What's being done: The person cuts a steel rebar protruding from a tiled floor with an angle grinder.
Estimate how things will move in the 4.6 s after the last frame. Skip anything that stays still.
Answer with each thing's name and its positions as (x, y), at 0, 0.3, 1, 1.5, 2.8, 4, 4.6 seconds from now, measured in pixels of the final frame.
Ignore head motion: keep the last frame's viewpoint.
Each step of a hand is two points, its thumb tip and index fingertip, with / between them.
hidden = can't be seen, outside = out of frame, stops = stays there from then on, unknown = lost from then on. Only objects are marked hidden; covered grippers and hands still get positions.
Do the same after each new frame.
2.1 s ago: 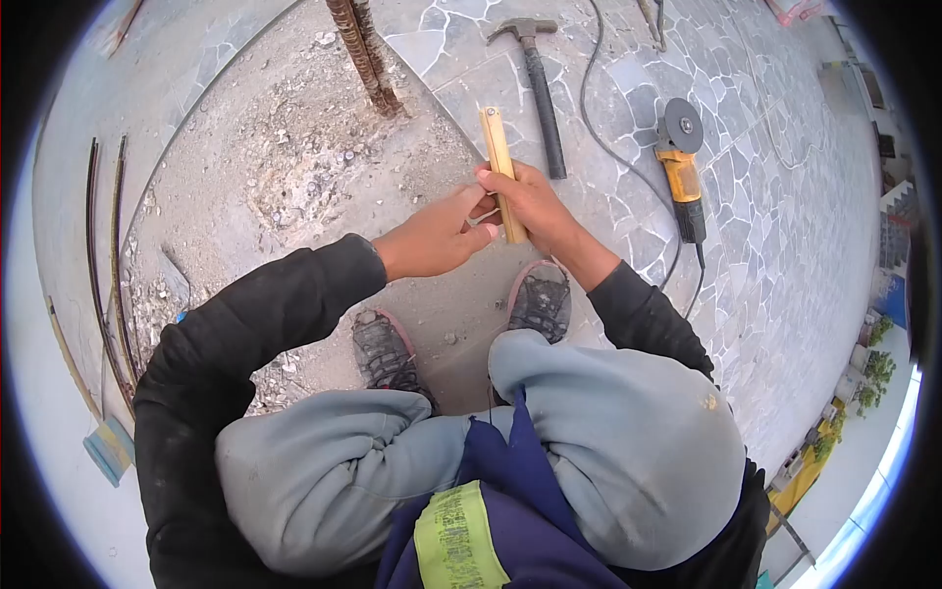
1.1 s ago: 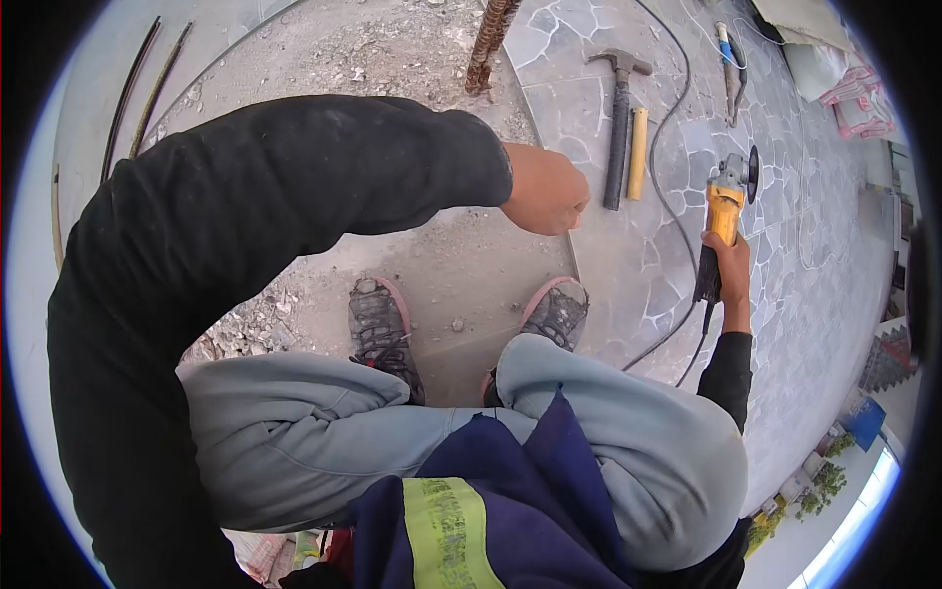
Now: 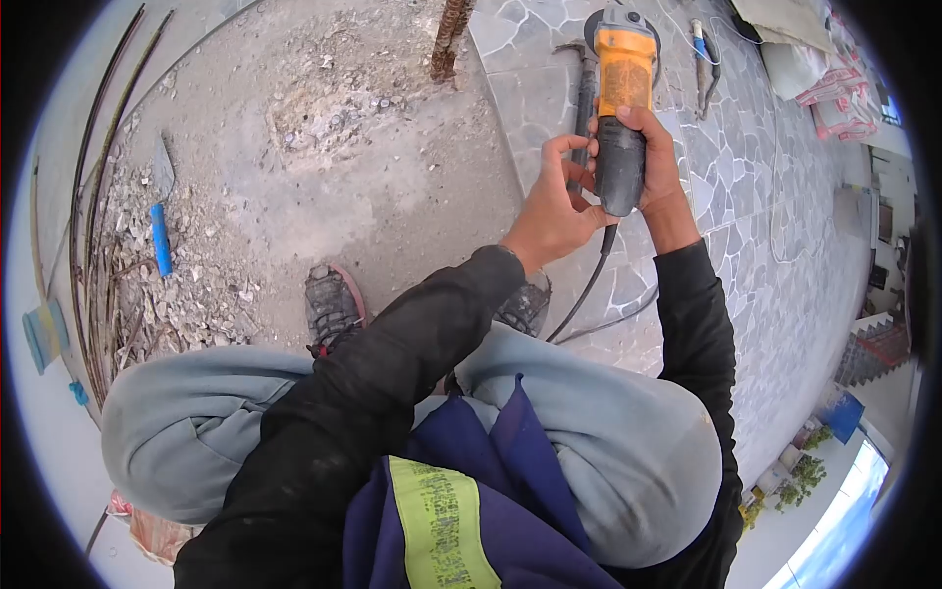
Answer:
yellow and black angle grinder: (624, 100) (565, 100) (481, 126) (473, 116) (465, 129) (434, 145) (425, 149)
left hand: (618, 219)/(583, 144) (539, 123)/(546, 127) (526, 140)/(521, 131) (519, 136)/(511, 123) (519, 153)/(513, 141) (486, 159)/(486, 151) (489, 163)/(485, 152)
right hand: (627, 107)/(596, 107) (585, 121)/(554, 123) (483, 175)/(490, 153) (477, 163)/(483, 146) (480, 187)/(485, 165) (452, 196)/(460, 175) (464, 208)/(473, 177)

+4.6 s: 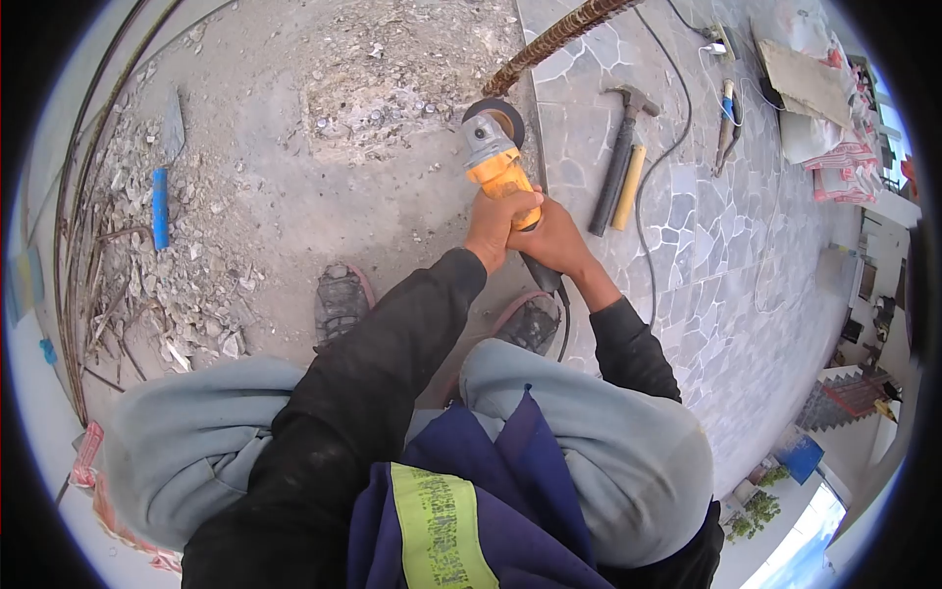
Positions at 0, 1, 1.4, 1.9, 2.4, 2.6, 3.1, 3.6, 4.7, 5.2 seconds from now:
yellow and black angle grinder: (508, 186) (462, 133) (458, 131) (466, 131) (472, 131) (470, 131) (473, 131) (473, 131) (483, 140) (486, 139)
left hand: (537, 197)/(531, 183) (485, 134)/(480, 133) (465, 122)/(475, 112) (481, 116)/(479, 115) (487, 116)/(485, 118) (485, 114)/(484, 116) (487, 114)/(491, 119) (487, 113)/(490, 118) (490, 124)/(500, 128) (489, 121)/(506, 126)
right hand: (503, 235)/(511, 204) (451, 170)/(446, 165) (461, 182)/(466, 140) (484, 184)/(500, 127) (492, 180)/(508, 146) (489, 182)/(505, 132) (491, 182)/(507, 144) (488, 184)/(506, 152) (507, 191)/(516, 139) (512, 185)/(520, 158)

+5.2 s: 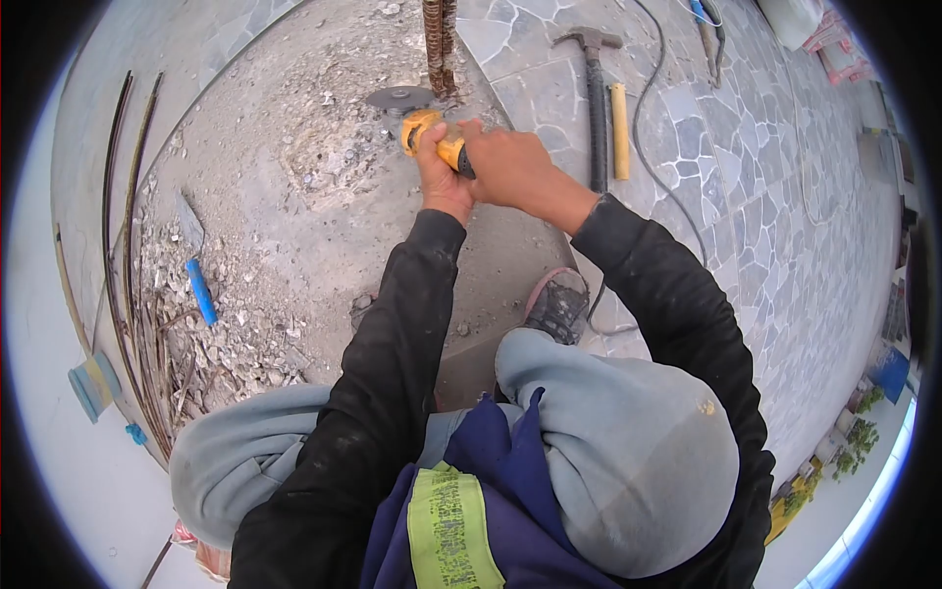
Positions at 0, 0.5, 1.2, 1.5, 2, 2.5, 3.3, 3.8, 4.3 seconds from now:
yellow and black angle grinder: (442, 141) (441, 142) (440, 140) (440, 140) (502, 195) (670, 154) (666, 177) (634, 162) (615, 176)
left hand: (437, 124)/(461, 120) (437, 124)/(462, 120) (437, 118)/(460, 118) (433, 122)/(463, 118) (527, 184)/(516, 185) (444, 120)/(437, 120) (300, 162)/(262, 160) (435, 119)/(434, 115) (403, 159)/(401, 155)
right hand: (481, 175)/(480, 146) (481, 171)/(477, 134) (477, 171)/(468, 124) (480, 174)/(470, 129) (538, 253)/(549, 205) (642, 194)/(655, 182) (641, 218)/(650, 207) (612, 205)/(619, 192) (601, 225)/(607, 202)

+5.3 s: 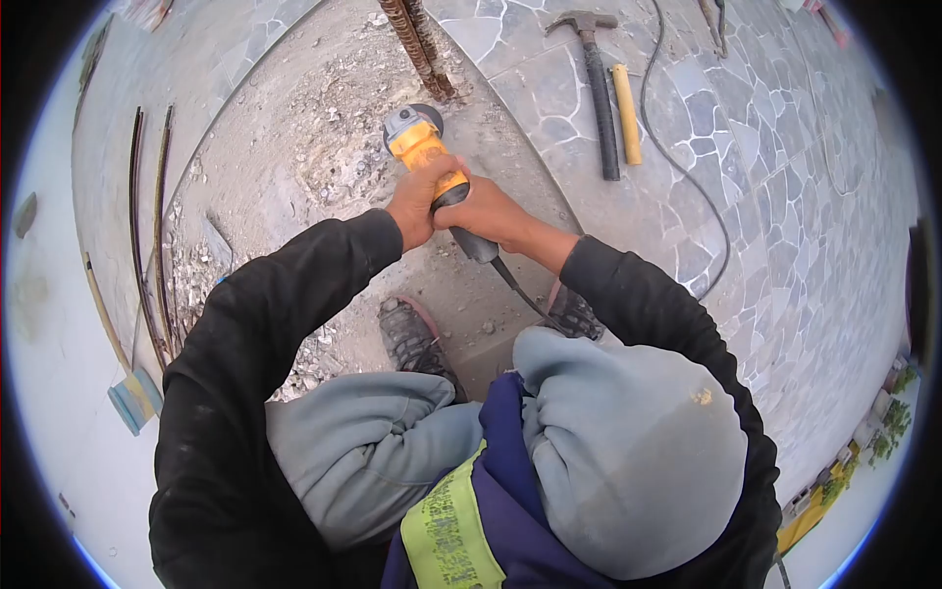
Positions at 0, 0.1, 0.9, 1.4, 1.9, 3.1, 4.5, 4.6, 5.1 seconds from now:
yellow and black angle grinder: (434, 169) (436, 165) (438, 158) (444, 154) (447, 152) (469, 152) stops
left hand: (458, 160)/(458, 164) (459, 153)/(458, 158) (460, 149)/(457, 155) (462, 142)/(457, 149) (466, 138)/(463, 147) (491, 144)/(490, 147) stops
right hand: (437, 220)/(439, 195) (439, 214)/(438, 192) (436, 206)/(436, 201) (442, 200)/(442, 195) (450, 198)/(450, 193) (487, 207)/(483, 195) (486, 199)/(486, 200) stops

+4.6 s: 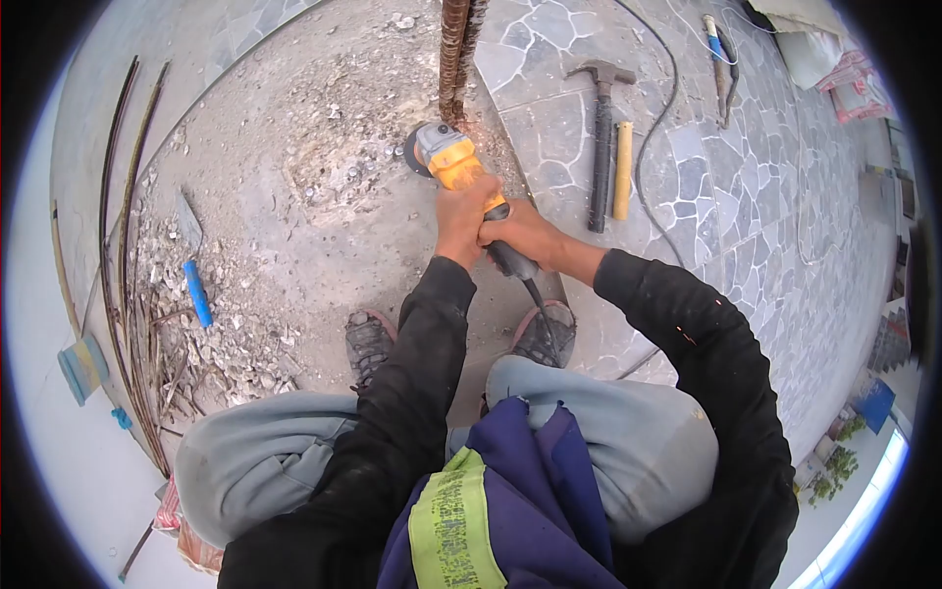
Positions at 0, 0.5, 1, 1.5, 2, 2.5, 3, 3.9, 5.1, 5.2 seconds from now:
yellow and black angle grinder: (467, 183) (471, 180) (461, 177) (465, 177) (469, 175) (471, 181) (471, 177) (469, 178) (446, 178) (444, 176)
left hand: (492, 177)/(489, 178) (497, 176)/(493, 177) (487, 174)/(483, 176) (492, 174)/(488, 174) (491, 174)/(485, 176) (491, 175)/(488, 179) (492, 174)/(486, 178) (488, 173)/(486, 177) (471, 180)/(465, 179) (467, 179)/(462, 178)
right hand: (481, 236)/(478, 235) (485, 236)/(483, 235) (475, 233)/(473, 232) (481, 234)/(479, 233) (485, 234)/(480, 232) (489, 236)/(483, 234) (487, 237)/(482, 234) (487, 233)/(481, 233) (448, 233)/(446, 227) (441, 228)/(440, 220)

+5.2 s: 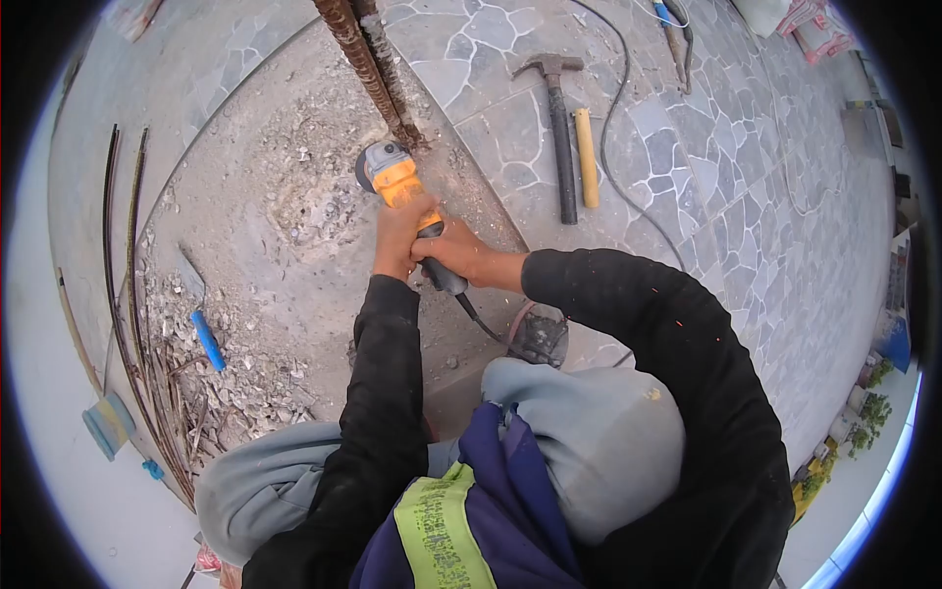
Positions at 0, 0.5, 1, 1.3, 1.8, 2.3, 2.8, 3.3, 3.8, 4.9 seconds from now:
left hand: (430, 196)/(427, 196) (418, 194)/(417, 193) (420, 200)/(417, 197) (417, 198)/(416, 195) (412, 190)/(411, 188) (416, 196)/(415, 193) (412, 188)/(412, 188) (422, 197)/(418, 194) (421, 193)/(421, 194) (447, 191)/(445, 192)
right hand: (411, 247)/(411, 240) (401, 245)/(401, 240) (401, 251)/(403, 245) (398, 248)/(399, 242) (392, 241)/(393, 234) (399, 252)/(401, 235) (396, 239)/(396, 233) (405, 248)/(405, 241) (406, 248)/(406, 242) (441, 247)/(440, 244)

